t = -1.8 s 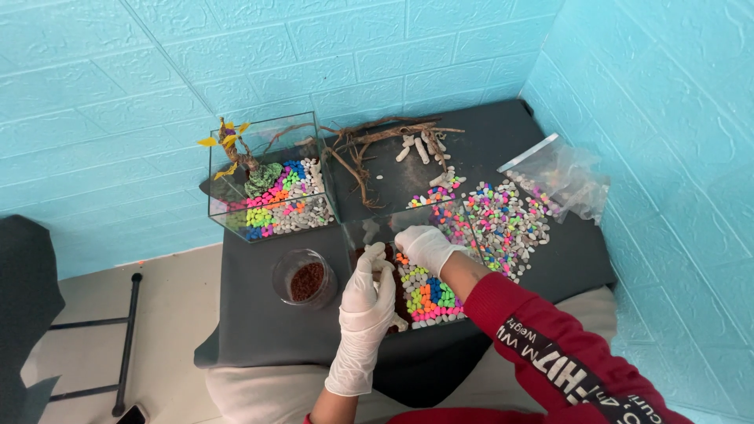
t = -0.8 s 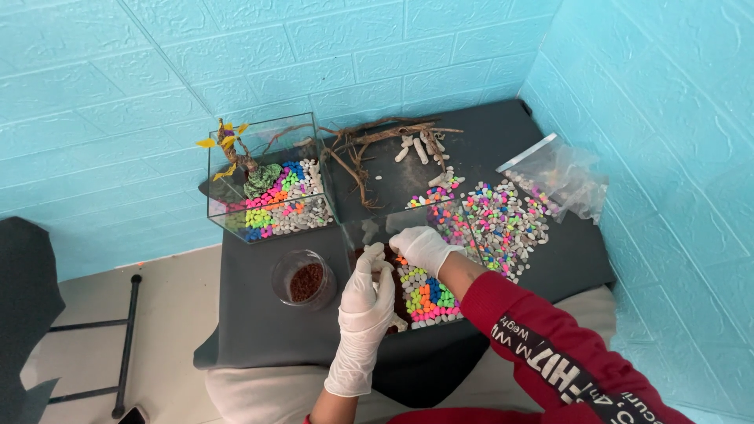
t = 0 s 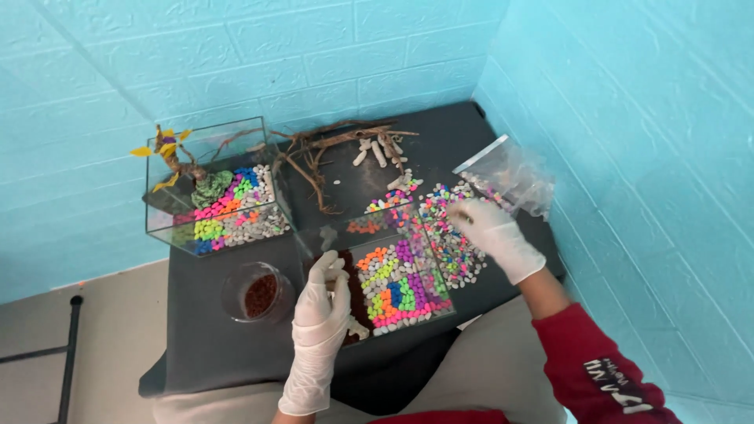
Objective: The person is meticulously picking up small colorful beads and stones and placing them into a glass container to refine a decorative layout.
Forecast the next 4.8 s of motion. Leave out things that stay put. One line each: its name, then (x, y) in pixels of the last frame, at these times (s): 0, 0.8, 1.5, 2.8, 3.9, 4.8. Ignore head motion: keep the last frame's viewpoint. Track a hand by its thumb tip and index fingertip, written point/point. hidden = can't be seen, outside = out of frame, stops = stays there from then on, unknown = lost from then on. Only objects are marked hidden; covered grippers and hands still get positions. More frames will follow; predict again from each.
left hand: (340, 283)/(332, 256) (337, 287)/(332, 258) (339, 284)/(337, 257) (362, 257)/(361, 261) (366, 253)/(364, 256) (366, 259)/(363, 261)
right hand: (451, 217)/(446, 215) (444, 235)/(445, 235) (436, 226)/(434, 230) (433, 244)/(433, 237) stops

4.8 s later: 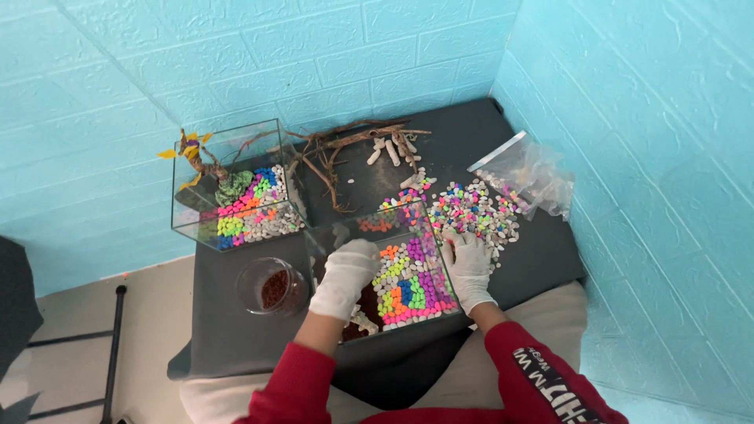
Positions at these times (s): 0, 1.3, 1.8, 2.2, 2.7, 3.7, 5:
small orange pebble: hidden (449, 217) (402, 222) hidden hidden hidden hidden
left hand: (377, 256)/(374, 258) (378, 269)/(374, 270) (402, 231)/(402, 223) (393, 242)/(392, 237) (389, 250)/(392, 250) (346, 277)/(350, 275) (358, 297)/(361, 287)
right hand: (444, 244)/(445, 240) (451, 218)/(450, 218) (403, 223)/(403, 221) (439, 210)/(434, 200) (439, 250)/(440, 228) (437, 239)/(437, 232) (478, 226)/(474, 219)

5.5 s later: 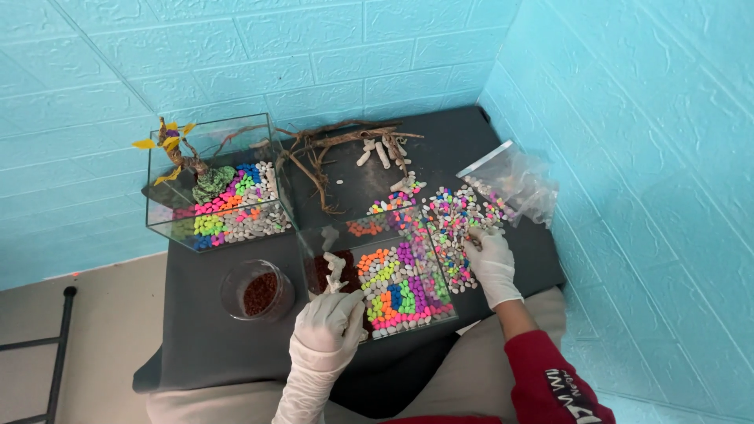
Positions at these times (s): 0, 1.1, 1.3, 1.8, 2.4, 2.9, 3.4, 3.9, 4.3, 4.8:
right hand: (464, 242)/(469, 231) (375, 254)/(372, 263) (370, 249)/(368, 257) (375, 248)/(374, 257) (384, 250)/(378, 256) (380, 249)/(372, 254) (402, 219)/(398, 221) (445, 292)/(452, 254) (457, 259)/(454, 248) (445, 257)/(439, 246)

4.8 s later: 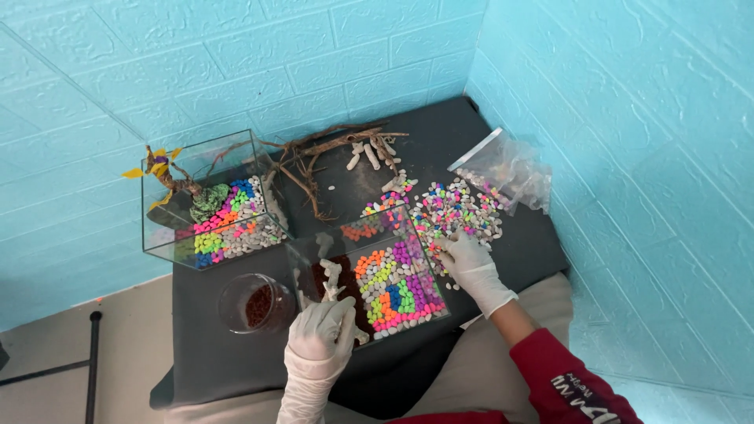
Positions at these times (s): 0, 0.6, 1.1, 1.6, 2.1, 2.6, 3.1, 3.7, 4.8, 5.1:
right hand: (442, 252)/(437, 242) (442, 252)/(442, 245) (445, 239)/(445, 237) (366, 256)/(359, 249) (374, 250)/(373, 257) (386, 250)/(376, 255) (383, 252)/(368, 259) (382, 256)/(365, 262) (379, 256)/(366, 258) (364, 260)/(365, 256)

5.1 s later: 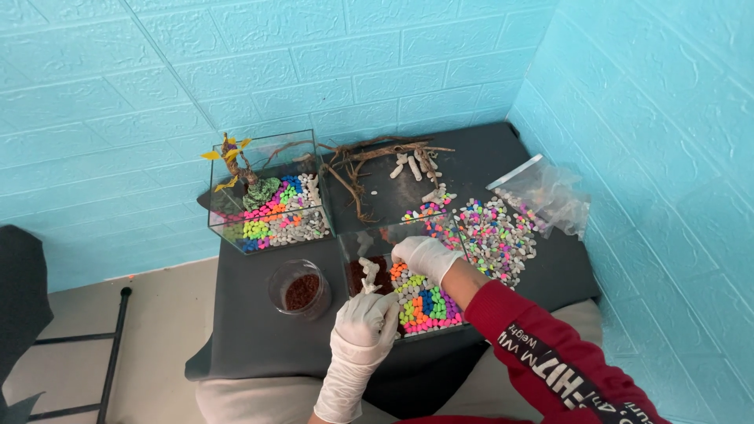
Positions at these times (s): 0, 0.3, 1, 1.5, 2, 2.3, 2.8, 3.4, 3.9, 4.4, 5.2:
small orange pebble: hidden hidden hidden hidden hidden hidden hidden hidden (474, 259) (470, 261) (463, 224)
right hand: (401, 264)/(400, 261) (419, 261)/(386, 258) (423, 258)/(395, 256) (423, 260)/(389, 256) (423, 261)/(386, 260) (424, 259)/(386, 258) (489, 234)/(477, 226) (475, 265)/(479, 264) (475, 266)/(469, 264) (471, 266)/(472, 266) (463, 235)/(460, 227)

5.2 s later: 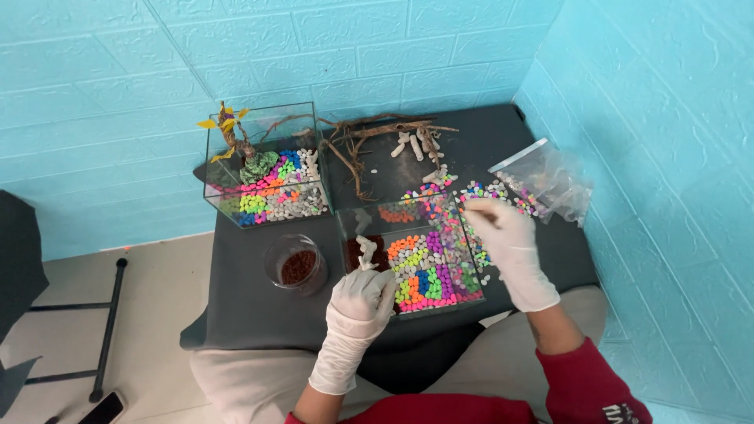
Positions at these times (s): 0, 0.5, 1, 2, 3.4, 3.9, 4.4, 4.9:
small orange pebble: hidden hidden hidden hidden (469, 243) (464, 243) (470, 235) (406, 229)
right hand: (464, 217)/(461, 209) (406, 237)/(406, 243) (406, 238)/(406, 245) (404, 240)/(412, 246) (466, 246)/(461, 242) (465, 247)/(464, 244) (471, 240)/(469, 241) (417, 229)/(407, 226)

